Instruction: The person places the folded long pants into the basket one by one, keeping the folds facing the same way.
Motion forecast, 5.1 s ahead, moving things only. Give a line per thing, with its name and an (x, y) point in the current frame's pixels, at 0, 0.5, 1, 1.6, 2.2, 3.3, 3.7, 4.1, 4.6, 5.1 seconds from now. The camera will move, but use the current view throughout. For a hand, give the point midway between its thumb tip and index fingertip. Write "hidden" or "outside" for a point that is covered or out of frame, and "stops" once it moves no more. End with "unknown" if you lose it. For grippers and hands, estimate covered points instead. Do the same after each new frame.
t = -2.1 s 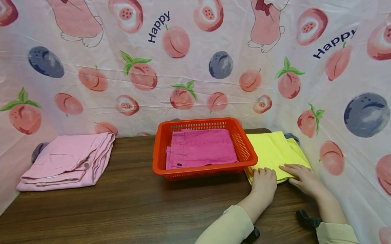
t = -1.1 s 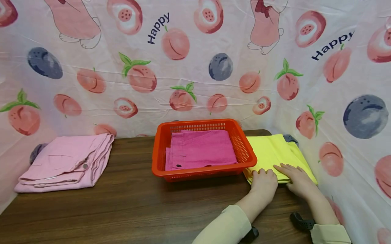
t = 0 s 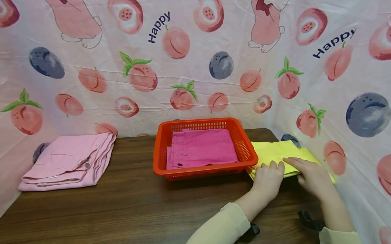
folded yellow pants: (286, 156) (294, 159) (305, 158) (315, 146) (310, 130) (269, 133) (252, 137) (239, 137) (233, 131) (224, 133)
left hand: (271, 167) (276, 165) (283, 162) (290, 152) (291, 144) (244, 143) (228, 142) (212, 141) (196, 136) (183, 132)
right hand: (285, 166) (293, 161) (304, 157) (314, 145) (322, 135) (285, 127) (262, 135) (247, 137) (254, 132) (269, 121)

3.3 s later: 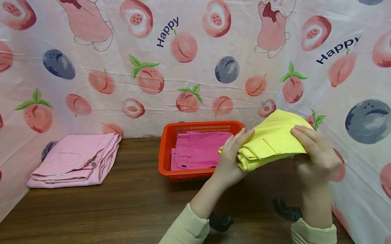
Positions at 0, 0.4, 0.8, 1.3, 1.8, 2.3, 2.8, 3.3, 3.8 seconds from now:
folded yellow pants: (274, 139) (257, 142) (244, 141) (238, 136) (229, 138) (230, 148) (223, 151) (222, 145) (227, 139)
left hand: (248, 147) (233, 146) (217, 145) (201, 139) (189, 135) (194, 138) (182, 128) (178, 128) (170, 118)
right hand: (291, 134) (267, 140) (252, 142) (259, 138) (274, 127) (260, 127) (251, 135) (250, 132) (255, 130)

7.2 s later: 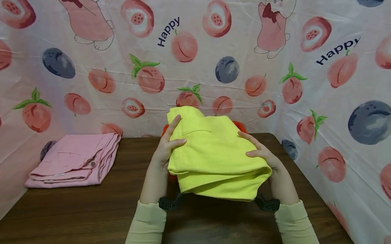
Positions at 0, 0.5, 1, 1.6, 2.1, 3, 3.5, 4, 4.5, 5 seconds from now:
folded yellow pants: (216, 153) (216, 144) (216, 143) (213, 141) (212, 143) (209, 146) stops
left hand: (177, 127) (174, 127) (177, 130) (177, 132) (176, 133) (175, 137) (175, 138) (175, 139) (175, 142) (175, 145)
right hand: (234, 142) (239, 136) (239, 135) (234, 134) (234, 134) (229, 137) (227, 138) (226, 139) (226, 141) (224, 145)

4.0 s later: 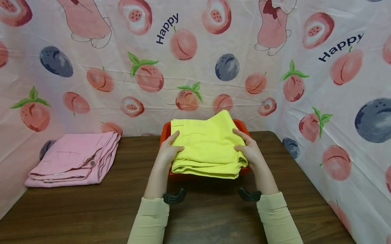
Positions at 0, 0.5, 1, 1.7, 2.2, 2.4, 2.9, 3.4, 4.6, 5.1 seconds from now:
left hand: (175, 139) (175, 141) (175, 144) (175, 147) (176, 148) (176, 149) (181, 147) (185, 138) (185, 140) (184, 142)
right hand: (226, 138) (227, 140) (225, 144) (220, 151) (223, 152) (223, 153) (220, 150) (209, 136) (209, 139) (208, 141)

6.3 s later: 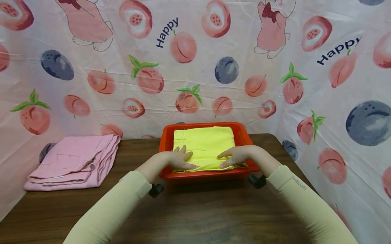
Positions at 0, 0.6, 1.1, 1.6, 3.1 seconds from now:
left hand: (188, 159) (187, 159) (188, 161) (181, 166) (66, 157)
right hand: (212, 162) (210, 160) (210, 160) (207, 160) (123, 165)

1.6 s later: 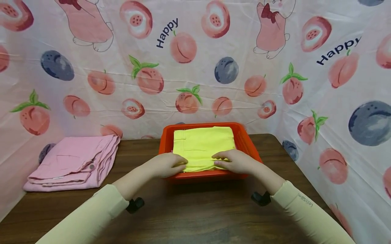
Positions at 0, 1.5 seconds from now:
left hand: (180, 165) (66, 156)
right hand: (206, 160) (122, 164)

